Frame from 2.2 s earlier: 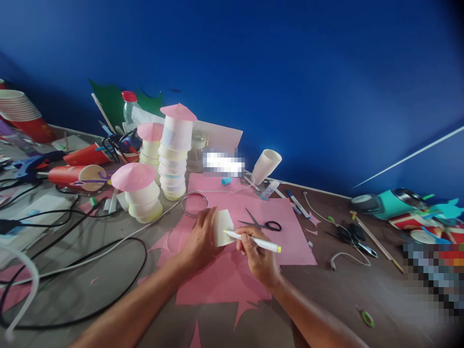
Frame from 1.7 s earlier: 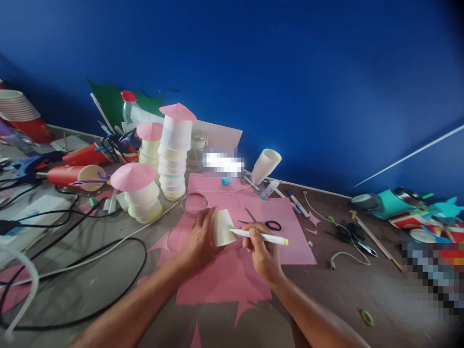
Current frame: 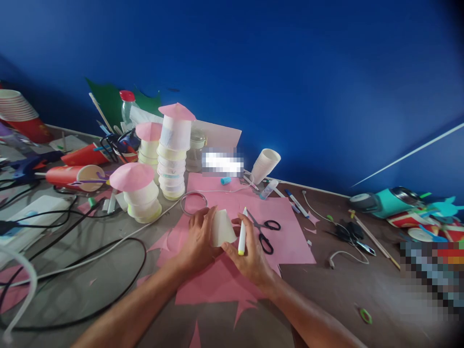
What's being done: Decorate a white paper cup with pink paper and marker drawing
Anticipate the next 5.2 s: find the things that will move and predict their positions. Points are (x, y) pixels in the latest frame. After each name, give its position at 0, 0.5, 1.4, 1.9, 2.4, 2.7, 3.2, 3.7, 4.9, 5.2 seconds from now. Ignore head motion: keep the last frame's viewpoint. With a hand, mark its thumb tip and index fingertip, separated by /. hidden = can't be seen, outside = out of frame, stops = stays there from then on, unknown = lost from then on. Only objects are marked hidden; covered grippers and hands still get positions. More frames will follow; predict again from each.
white marker with yellow end: (243, 232) (246, 230) (256, 234) stops
left hand: (219, 242)/(217, 207) (222, 237)/(216, 207) (222, 236)/(217, 211) (222, 236)/(218, 210) (222, 237)/(217, 210) (223, 238)/(217, 210) (220, 235)/(218, 210) (222, 236)/(218, 210) (225, 238)/(219, 212) (229, 239)/(219, 212)
right hand: (225, 242)/(236, 215) (231, 234)/(239, 212) (251, 226)/(243, 228) stops

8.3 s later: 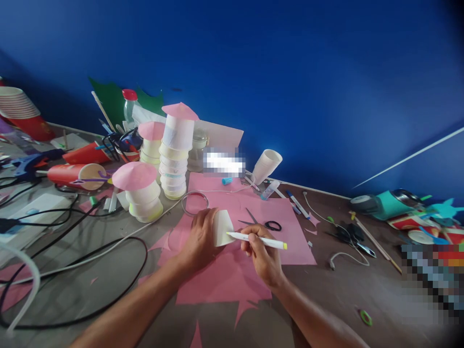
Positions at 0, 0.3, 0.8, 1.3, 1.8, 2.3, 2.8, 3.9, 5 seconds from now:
white marker with yellow end: (257, 240) (254, 241) (258, 240) (254, 240) (258, 235) (258, 234) (264, 231) (249, 229) (257, 234)
left hand: (224, 235)/(220, 211) (223, 236)/(220, 211) (225, 235)/(220, 211) (223, 235)/(220, 212) (226, 237)/(220, 211) (225, 237)/(220, 210) (226, 237)/(220, 210) (227, 240)/(216, 207) (232, 242)/(222, 212)
right hand: (250, 232)/(242, 237) (246, 235)/(238, 237) (250, 231)/(242, 236) (246, 234)/(239, 236) (250, 226)/(245, 232) (251, 226)/(245, 232) (259, 224)/(249, 222) (234, 235)/(238, 216) (252, 226)/(244, 230)

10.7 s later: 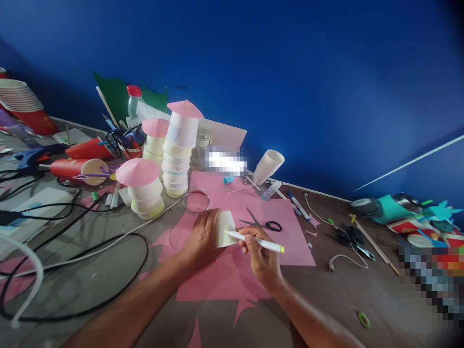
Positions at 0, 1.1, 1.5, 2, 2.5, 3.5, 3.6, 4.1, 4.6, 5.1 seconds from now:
white marker with yellow end: (256, 241) (260, 237) (260, 237) (257, 239) (256, 239) (255, 232) (251, 232) (249, 227) (260, 239) (253, 240)
right hand: (246, 234)/(238, 235) (254, 228)/(244, 235) (253, 228)/(245, 237) (251, 231)/(241, 235) (248, 232)/(240, 236) (241, 234)/(243, 220) (231, 241)/(241, 218) (233, 234)/(240, 215) (259, 234)/(243, 229) (247, 234)/(237, 233)

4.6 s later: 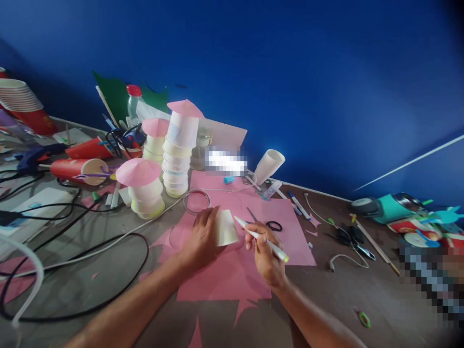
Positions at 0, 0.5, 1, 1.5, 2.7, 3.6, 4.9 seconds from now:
right hand: (259, 234)/(244, 229) (248, 233)/(238, 233) (250, 233)/(241, 236) (245, 233)/(239, 232) (246, 235)/(237, 233) (243, 236)/(235, 235) (247, 236)/(238, 237)

